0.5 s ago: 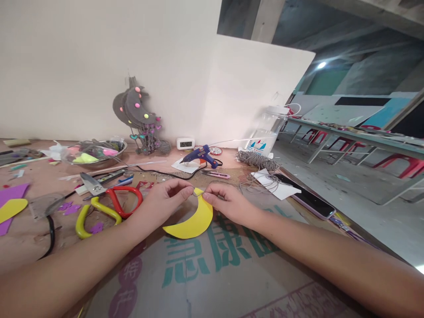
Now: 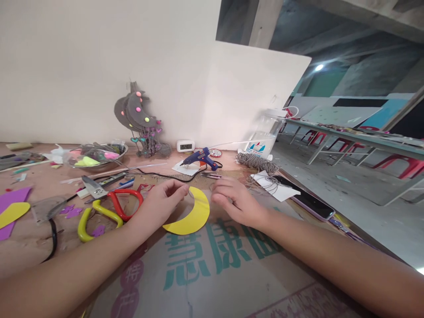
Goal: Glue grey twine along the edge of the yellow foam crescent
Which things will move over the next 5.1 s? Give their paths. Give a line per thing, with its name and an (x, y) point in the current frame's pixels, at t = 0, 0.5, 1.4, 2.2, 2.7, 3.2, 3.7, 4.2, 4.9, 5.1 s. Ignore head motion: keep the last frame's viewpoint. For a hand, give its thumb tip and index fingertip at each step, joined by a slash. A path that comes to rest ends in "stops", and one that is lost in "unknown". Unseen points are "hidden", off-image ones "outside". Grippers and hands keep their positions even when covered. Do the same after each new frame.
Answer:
blue hot glue gun: (199, 156) (199, 156) (211, 150) (182, 161) (190, 152) (197, 144) (232, 179) (228, 193) stops
grey twine strand: (198, 200) (199, 208) (200, 210) (200, 213) (200, 213) (200, 211) (199, 210) (199, 213) stops
small white paper square: (185, 168) (185, 168) (192, 162) (168, 175) (179, 162) stops
right hand: (213, 192)/(215, 202) (215, 164)/(215, 151) (208, 160)/(205, 159) (177, 169)/(174, 170) unknown

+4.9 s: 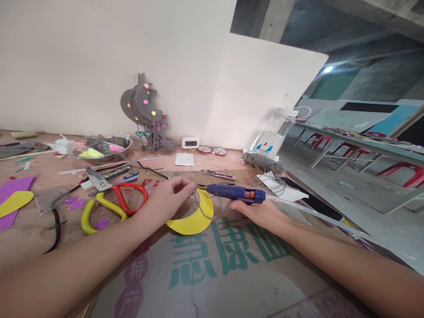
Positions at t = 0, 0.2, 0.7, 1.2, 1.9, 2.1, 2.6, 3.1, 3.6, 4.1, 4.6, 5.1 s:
blue hot glue gun: (236, 193) (236, 194) (236, 195) (235, 194) (236, 194) (236, 193) (239, 188) (237, 136) (200, 152) stops
grey twine strand: (203, 214) (204, 214) (203, 214) (203, 214) (204, 214) (204, 213) (205, 214) (205, 215) (204, 214) (204, 215) (206, 199) (205, 190)
right hand: (231, 202)/(236, 206) (229, 203)/(235, 205) (226, 202)/(230, 203) (227, 203)/(233, 204) (230, 202)/(234, 205) (230, 202)/(235, 205) (232, 194)/(234, 201) (232, 144)/(227, 152) (199, 156)/(204, 159) (215, 187)/(218, 181) (215, 198)/(215, 194) (223, 181)/(217, 173)

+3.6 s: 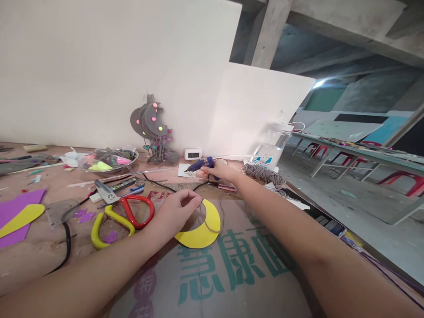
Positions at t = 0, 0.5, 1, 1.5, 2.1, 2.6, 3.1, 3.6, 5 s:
yellow foam crescent: (209, 231) (208, 230) (208, 229) (208, 231) (209, 233) (211, 238) (212, 239) (215, 243) (212, 227)
grey twine strand: (209, 228) (210, 228) (211, 212) (210, 203) (209, 208) (209, 205) (211, 204) (213, 206) (208, 195)
left hand: (201, 198)/(200, 205) (200, 198)/(200, 204) (201, 197)/(198, 204) (201, 198)/(198, 205) (202, 200)/(200, 208) (206, 203)/(203, 210) (205, 204)/(202, 211) (207, 207)/(205, 214) (200, 198)/(203, 192)
right hand: (202, 169)/(206, 171) (219, 201)/(222, 195) (220, 211)/(219, 207) (227, 195)/(220, 186) (217, 210)/(216, 211) (215, 205)/(213, 206) (220, 201)/(217, 204) (219, 200)/(218, 204) (217, 203)/(221, 215)

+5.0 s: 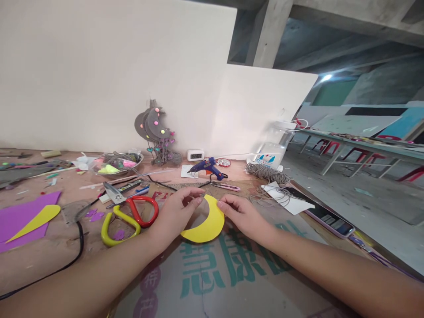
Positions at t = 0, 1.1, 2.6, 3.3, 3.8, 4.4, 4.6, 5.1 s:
yellow foam crescent: (213, 225) (216, 228) (215, 233) (214, 242) (215, 240) (216, 231) stops
grey twine strand: (209, 194) (210, 197) (212, 199) (212, 208) (214, 203) (213, 197) stops
left hand: (201, 197)/(204, 192) (202, 197)/(203, 197) (204, 202)/(205, 202) (209, 210)/(211, 210) (209, 208)/(208, 208) (204, 202)/(205, 196) (205, 203)/(207, 195) (204, 202)/(205, 201)
right hand: (217, 202)/(222, 214) (218, 201)/(223, 213) (223, 198)/(218, 196) (216, 207)/(215, 210) (221, 198)/(217, 192) (217, 204)/(223, 215) stops

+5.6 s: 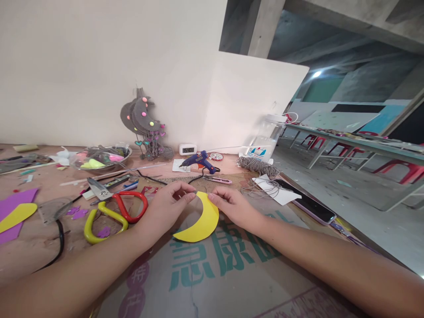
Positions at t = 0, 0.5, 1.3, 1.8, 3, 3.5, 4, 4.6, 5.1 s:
left hand: (193, 193)/(194, 192) (193, 190)/(193, 187) (192, 189)/(192, 187) (192, 189)/(192, 187) (190, 189)/(195, 178) (191, 192)/(200, 186) (191, 192)/(197, 178) (193, 192)/(198, 187) (193, 191)/(196, 189)

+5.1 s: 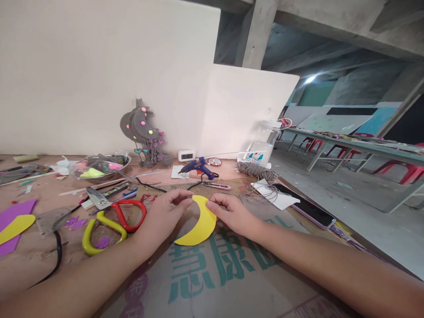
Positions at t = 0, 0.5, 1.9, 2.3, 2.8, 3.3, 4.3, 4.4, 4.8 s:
yellow foam crescent: (205, 226) (204, 226) (204, 227) (205, 225) (205, 227) (205, 226) (206, 226) (207, 226) (214, 195)
grey twine strand: (199, 194) (198, 194) (198, 195) (198, 194) (198, 194) (198, 195) (199, 194) (199, 195) (213, 178)
right hand: (207, 203)/(211, 214) (206, 203)/(211, 215) (206, 203)/(211, 214) (206, 202)/(211, 213) (206, 203)/(211, 214) (206, 203)/(211, 214) (207, 202)/(213, 213) (207, 203)/(212, 213) (220, 191)/(223, 193)

